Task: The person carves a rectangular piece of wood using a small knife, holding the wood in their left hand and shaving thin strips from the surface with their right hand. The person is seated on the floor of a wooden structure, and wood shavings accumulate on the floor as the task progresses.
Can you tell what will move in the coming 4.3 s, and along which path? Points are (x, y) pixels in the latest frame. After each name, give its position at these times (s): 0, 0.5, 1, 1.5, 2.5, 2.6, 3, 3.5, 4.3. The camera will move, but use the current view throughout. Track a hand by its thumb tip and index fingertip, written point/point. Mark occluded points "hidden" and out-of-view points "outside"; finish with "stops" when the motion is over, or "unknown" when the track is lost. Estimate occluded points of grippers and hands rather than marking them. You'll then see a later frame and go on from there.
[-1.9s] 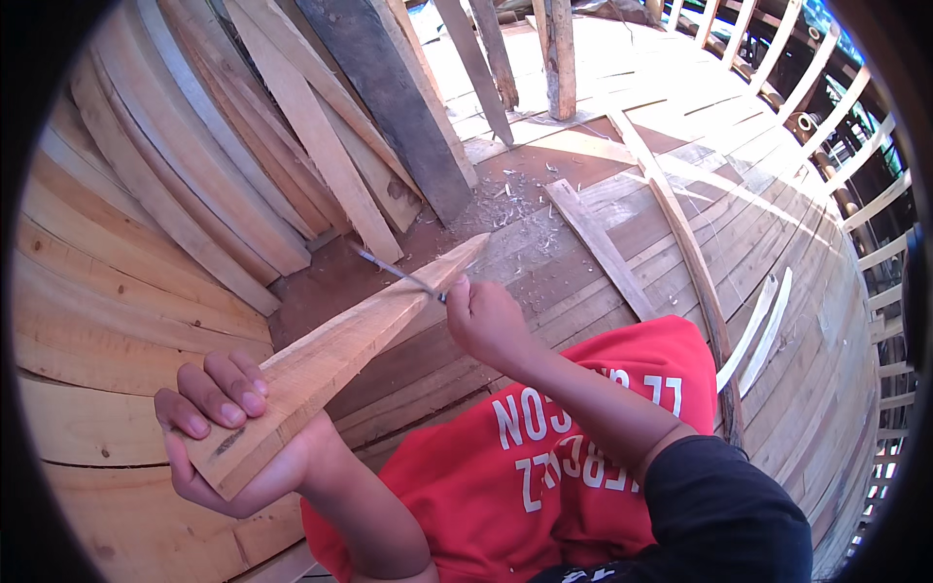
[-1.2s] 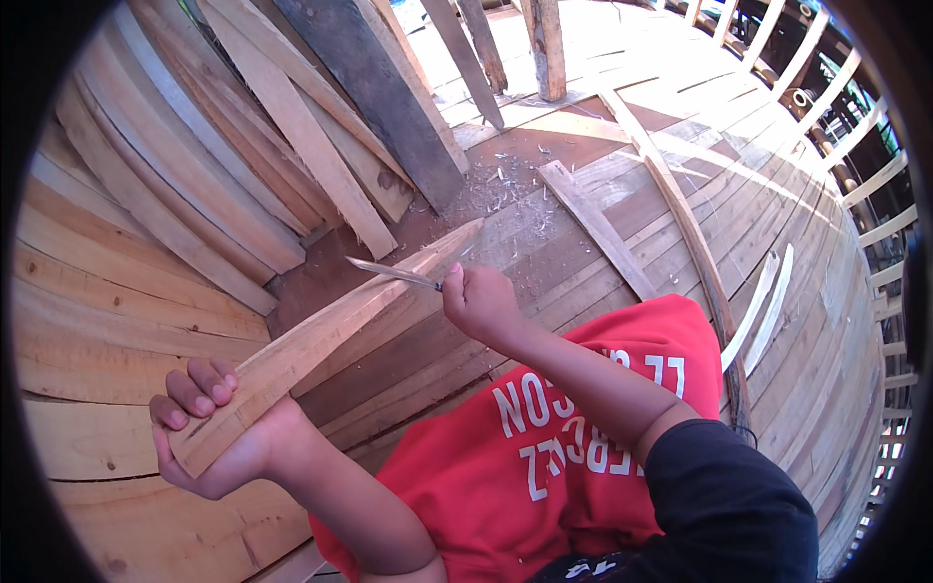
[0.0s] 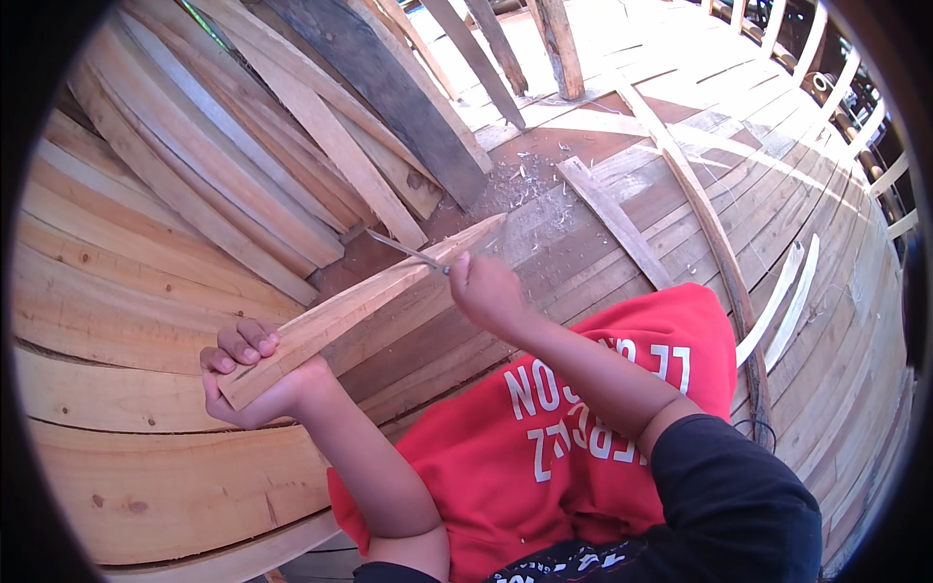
tapered wooden piece: (359, 303) (359, 301) (358, 308) (350, 310) (356, 308) (362, 305) (366, 297) (361, 306) (378, 302)
small knife: (423, 258) (471, 239) (467, 243) (434, 264) (418, 262) (424, 255) (479, 228) (425, 263) (437, 247)
left hand: (206, 369)/(228, 367) (202, 368)/(224, 363) (208, 374)/(230, 370) (199, 372)/(221, 370) (202, 383)/(225, 377) (204, 377)/(227, 373) (203, 372)/(229, 368) (206, 386)/(237, 381) (220, 391)/(243, 391)
right hand: (462, 260)/(473, 287) (494, 239)/(500, 267) (487, 243)/(492, 268) (461, 255)/(469, 282) (455, 255)/(465, 288) (459, 252)/(467, 285) (493, 234)/(498, 262) (459, 259)/(468, 284) (471, 246)/(480, 276)

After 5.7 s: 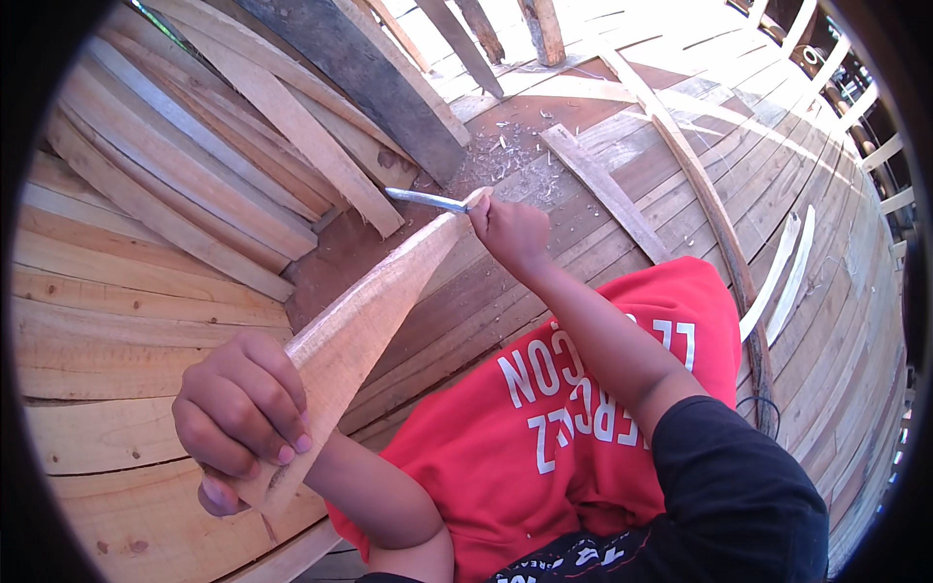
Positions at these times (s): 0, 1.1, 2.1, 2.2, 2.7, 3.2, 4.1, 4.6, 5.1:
tapered wooden piece: (364, 321) (370, 308) (376, 290) (378, 290) (386, 293) (384, 294) (366, 312) (353, 340) (335, 345)
small knife: (440, 203) (442, 199) (463, 187) (468, 190) (466, 183) (485, 161) (465, 180) (475, 214) (482, 184)
left hand: (224, 500)/(251, 466) (216, 462)/(250, 442) (231, 420)/(269, 409) (238, 424)/(273, 414) (248, 434)/(283, 418) (248, 427)/(284, 411) (214, 468)/(253, 453) (199, 506)/(241, 486) (182, 485)/(227, 475)
right hand: (480, 203)/(490, 217) (480, 197)/(492, 218) (479, 202)/(488, 227) (479, 203)/(488, 226) (483, 197)/(492, 220) (489, 178)/(483, 203) (478, 185)/(494, 221) (484, 212)/(516, 234) (499, 180)/(531, 210)

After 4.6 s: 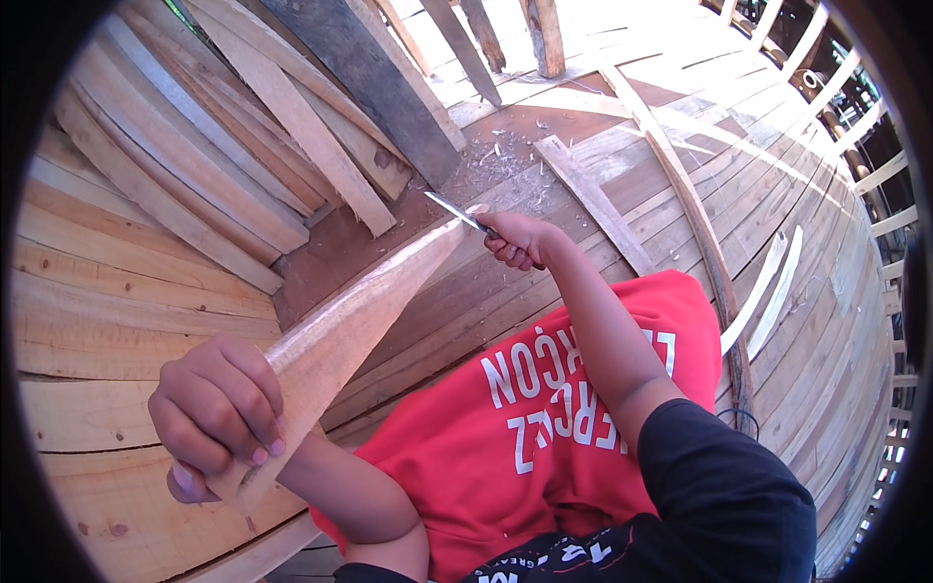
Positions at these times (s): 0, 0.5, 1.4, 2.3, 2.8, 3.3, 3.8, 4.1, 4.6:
tapered wooden piece: (347, 326) (328, 330) (312, 428) (317, 421) (344, 419) (329, 421) (347, 322) (320, 332) (247, 418)
small knife: (466, 217) (476, 188) (500, 131) (262, 349) (284, 351) (305, 327) (428, 209) (448, 250) (462, 247)
left hand: (188, 480)/(229, 465) (170, 460)/(215, 454) (197, 416)/(270, 372) (212, 397)/(247, 290) (217, 392)/(262, 287) (219, 406)/(253, 314) (224, 357)/(246, 304) (181, 376)/(212, 376) (109, 481)/(137, 381)
right hand: (475, 215)/(505, 238) (492, 185)/(521, 216) (538, 129)/(497, 234) (816, 31)/outside unknown

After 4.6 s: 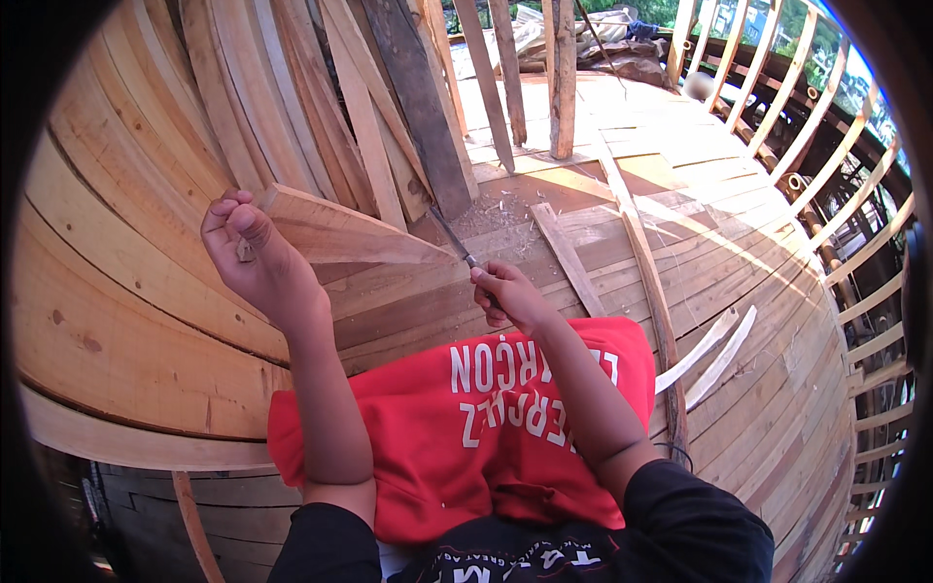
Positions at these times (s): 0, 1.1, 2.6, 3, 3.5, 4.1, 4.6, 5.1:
tapered wooden piece: (338, 236) (364, 250) (367, 235) (360, 243) (360, 237) (355, 237) (370, 229) (361, 235)
small knife: (461, 248) (467, 243) (415, 238) (395, 249) (410, 241) (411, 242) (454, 251) (437, 246)
left hand: (230, 212)/(257, 202) (196, 327)/(264, 189) (223, 267)/(254, 213) (215, 261)/(246, 207) (215, 262)/(253, 207) (215, 262)/(253, 209) (234, 264)/(276, 206) (215, 259)/(250, 209)
right hand: (475, 271)/(478, 284) (472, 271)/(472, 278) (443, 254)/(438, 284) (433, 252)/(431, 286) (443, 251)/(437, 281) (450, 249)/(445, 278) (473, 250)/(470, 273) (459, 248)/(455, 279)

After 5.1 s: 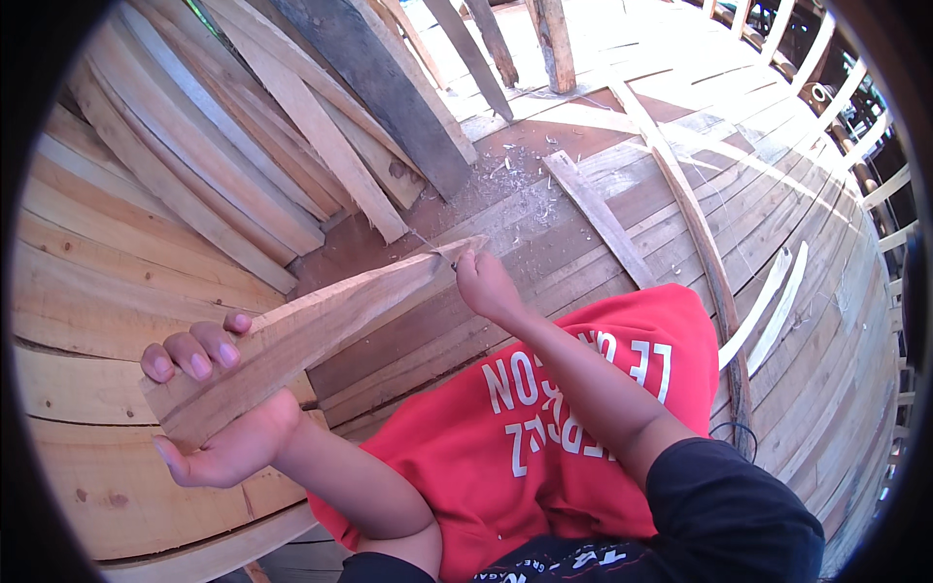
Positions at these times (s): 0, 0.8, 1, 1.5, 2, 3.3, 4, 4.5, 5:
tapered wooden piece: (309, 328) (316, 337) (309, 333) (316, 325) (335, 320) (314, 314) (302, 325) (301, 319) (301, 315)
small knife: (436, 251) (427, 256) (448, 243) (471, 244) (435, 250) (455, 245) (416, 254) (395, 261) (431, 246)
left hand: (156, 453)/(160, 370) (166, 477)/(170, 394) (159, 467)/(165, 387) (157, 464)/(161, 378) (165, 472)/(164, 386) (152, 429)/(150, 355) (160, 437)/(154, 361) (149, 413)/(150, 349) (151, 408)/(152, 345)
right hand: (462, 249)/(468, 284) (466, 249)/(467, 275) (476, 251)/(481, 278) (484, 250)/(487, 274) (466, 254)/(466, 287) (466, 255)/(472, 276) (443, 256)/(451, 280) (425, 272)/(441, 296) (446, 261)/(463, 290)

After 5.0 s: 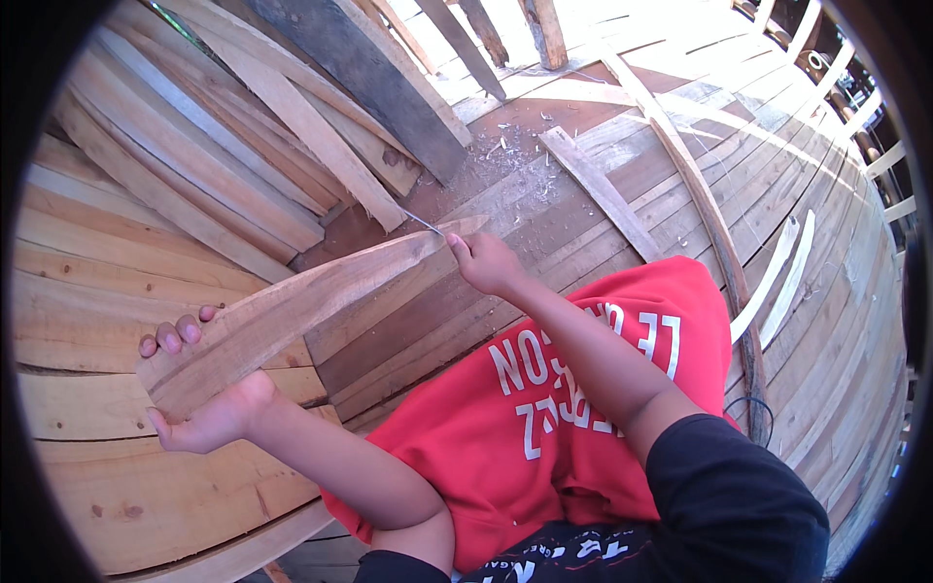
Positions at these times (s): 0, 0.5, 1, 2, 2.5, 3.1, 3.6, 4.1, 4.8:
small knife: (430, 227) (481, 219) (439, 229) (450, 229) (383, 235) (380, 251) (407, 242) (447, 219) (457, 221)
right hand: (446, 242)/(466, 269) (474, 229)/(486, 256) (449, 236)/(463, 266) (466, 235)/(474, 269) (419, 243)/(443, 282) (413, 260)/(439, 285) (445, 236)/(453, 259) (477, 225)/(480, 249) (478, 224)/(481, 251)

